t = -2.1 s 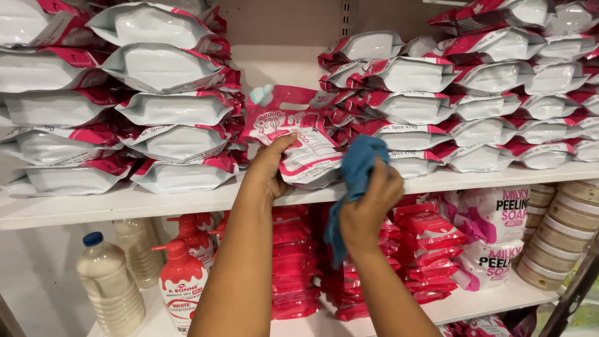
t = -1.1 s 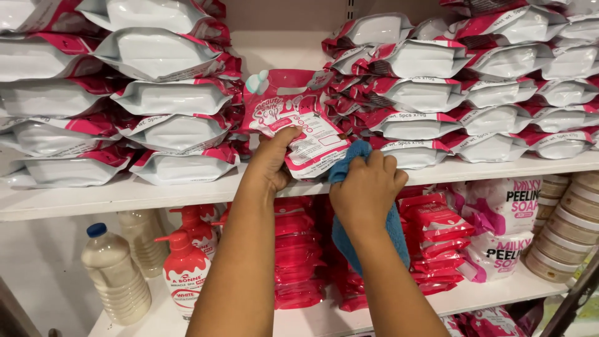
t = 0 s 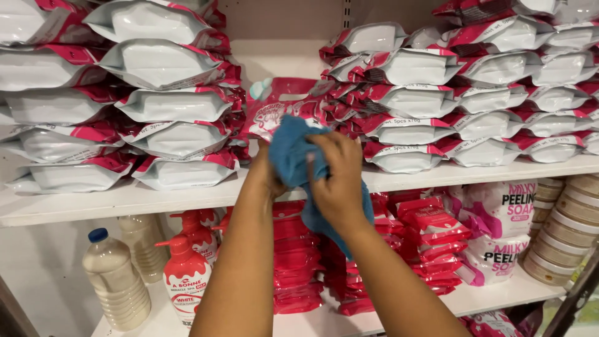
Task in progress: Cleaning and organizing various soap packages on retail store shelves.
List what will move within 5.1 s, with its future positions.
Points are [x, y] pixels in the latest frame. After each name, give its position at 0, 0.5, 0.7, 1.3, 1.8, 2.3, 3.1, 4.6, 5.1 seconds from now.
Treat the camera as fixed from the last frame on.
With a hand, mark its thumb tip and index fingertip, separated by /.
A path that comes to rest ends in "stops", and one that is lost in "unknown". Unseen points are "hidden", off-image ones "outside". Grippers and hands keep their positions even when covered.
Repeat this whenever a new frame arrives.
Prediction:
blue cleaning cloth: [301, 164] [350, 167] [346, 150] [396, 177] [398, 206] [393, 209] [371, 188] [359, 175] [379, 172]
pink and white soap pouch: [285, 117] [290, 139] [287, 136] [319, 87] [385, 122] [362, 123] [306, 112] [279, 137] [279, 137]
left hand: [300, 131]/[297, 125] [289, 134]/[264, 120] [290, 136]/[257, 119] [333, 97]/[276, 87] [362, 162]/[364, 58] [336, 146]/[314, 103] [302, 102]/[281, 97] [305, 162]/[291, 136] [281, 173]/[270, 144]
right hand: [314, 157]/[313, 135] [360, 142]/[353, 126] [347, 128]/[346, 120] [310, 169]/[330, 103] [400, 170]/[405, 113] [402, 142]/[373, 124] [333, 127]/[339, 89] [308, 145]/[319, 139] [303, 149]/[307, 144]

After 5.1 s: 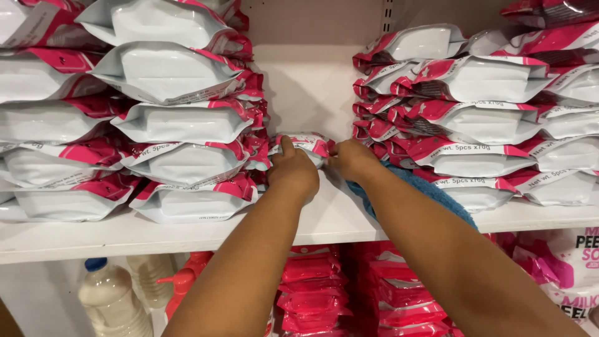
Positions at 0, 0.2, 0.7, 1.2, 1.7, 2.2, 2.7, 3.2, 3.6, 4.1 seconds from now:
blue cleaning cloth: [416, 192] [422, 195] [412, 208] [432, 220] [552, 134] [583, 66] [550, 85] [564, 85] outside outside
pink and white soap pouch: [301, 149] [300, 147] [320, 138] stops
pink and white soap pouch: [485, 80] [485, 80] [485, 80] [485, 80] [485, 80] [485, 80] [484, 52] [570, 32] outside outside
left hand: [302, 190]/[291, 156] [303, 180]/[296, 158] [329, 177]/[332, 156] [380, 166]/[381, 143] [526, 104]/[494, 68] [438, 47]/[398, 37] [433, 60]/[424, 39] [493, 41]/[504, 3] [565, 71]/[570, 25] outside
right hand: [327, 162]/[331, 156] [329, 160]/[338, 156] [364, 193]/[382, 167] [422, 202]/[398, 177] [595, 110]/outside outside [565, 55]/outside outside outside outside

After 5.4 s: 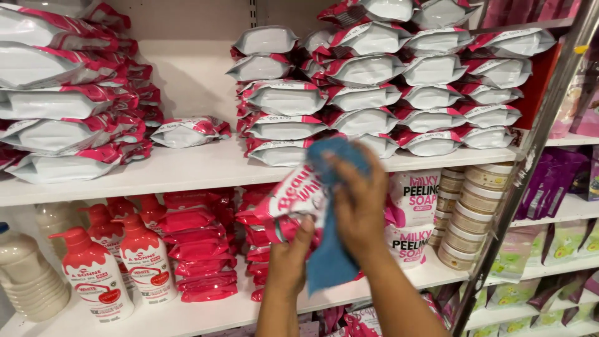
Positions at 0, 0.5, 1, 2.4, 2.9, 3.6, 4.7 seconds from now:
blue cleaning cloth: [332, 206] [319, 233] [326, 231] [293, 220] [290, 207] [348, 245] [282, 252]
pink and white soap pouch: [295, 201] [284, 179] [260, 190] [270, 191] [253, 216] [271, 237] [292, 205]
left hand: [306, 223]/[313, 215] [288, 211]/[302, 219] [295, 216]/[290, 202] [280, 225]/[290, 234] [274, 230]/[275, 216] [275, 249]/[251, 182] [263, 189]/[289, 188]
right hand: [338, 185]/[334, 158] [328, 239]/[339, 217] [321, 231]/[340, 205] [298, 211]/[304, 182] [288, 206]/[282, 177] [318, 193]/[309, 188] [272, 249]/[262, 217]

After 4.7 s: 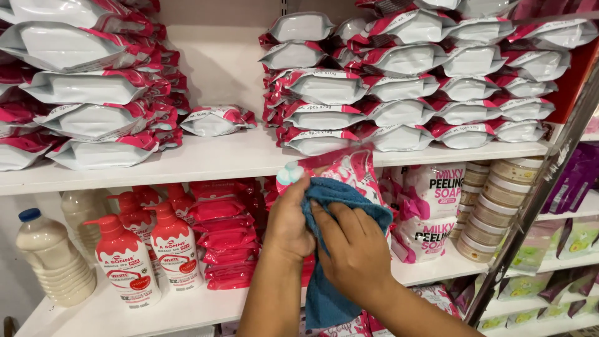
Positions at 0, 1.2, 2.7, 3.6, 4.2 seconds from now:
blue cleaning cloth: [335, 239] [340, 181] [366, 161] [336, 209] [315, 213]
pink and white soap pouch: [337, 192] [322, 215] [314, 186] [249, 160] [233, 160]
left hand: [303, 176]/[328, 175] [320, 192]/[329, 183] [326, 232]/[306, 201] [281, 187]/[261, 182] [272, 180]/[259, 173]
right hand: [322, 235]/[315, 202] [348, 183]/[339, 150] [379, 131]/[389, 128] [331, 220]/[356, 189] [319, 219]/[326, 191]

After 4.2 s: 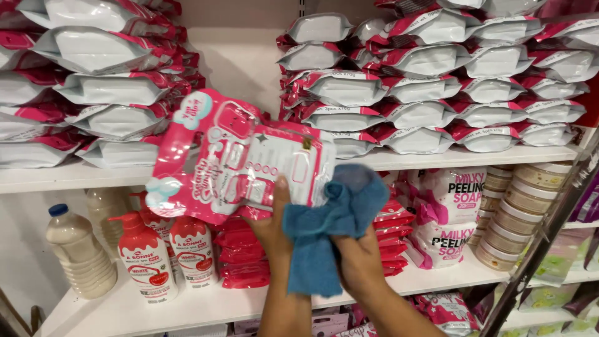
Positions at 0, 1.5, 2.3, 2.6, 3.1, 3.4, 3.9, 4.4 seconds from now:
blue cleaning cloth: [329, 220] [233, 143] [244, 138] stops
pink and white soap pouch: [248, 164] [146, 146] [298, 118] [356, 156] [371, 193] [385, 144] [270, 133] [94, 56]
left hand: [286, 184]/[273, 176] [192, 170]/[146, 163] [339, 171]/[310, 59] [392, 174]/[404, 40] [359, 162]/[381, 146] [306, 152]/[337, 119] [251, 141]/[222, 102] [23, 14]/outside
right hand: [333, 224]/[340, 196] [259, 152]/[247, 116] [335, 190]/[344, 148] [380, 194]/[379, 159] [414, 211]/[394, 181] [437, 162]/[407, 146] [337, 151]/[330, 127] [139, 101]/[155, 12]

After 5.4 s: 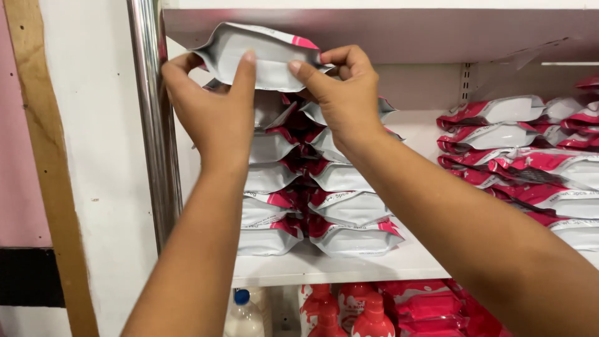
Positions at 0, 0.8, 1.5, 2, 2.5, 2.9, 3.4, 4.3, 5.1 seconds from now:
blue cleaning cloth: [507, 225] [507, 225] [507, 225] [507, 225] [507, 225] [507, 225] [472, 235] [464, 249] outside
pink and white soap pouch: [431, 198] [431, 198] [431, 198] [431, 198] [431, 198] [431, 198] [431, 198] [407, 205] [376, 210]
pink and white soap pouch: [260, 61] [235, 62] [236, 67] [236, 74] stops
left hand: [250, 56]/[198, 60] [222, 87]/[201, 73] [225, 90]/[211, 80] [249, 111]/[204, 79] [349, 163]/[315, 118] [471, 177]/[444, 130] [414, 206]/[408, 183] [391, 194]/[385, 192] [470, 123]/[447, 107]
right hand: [297, 64]/[322, 59] [268, 55]/[287, 55] [276, 71]/[285, 58] [302, 76]/[313, 53] [380, 141]/[388, 109] [487, 152]/[496, 116] [426, 252]/[415, 224] [442, 245]/[437, 234] [595, 106]/outside

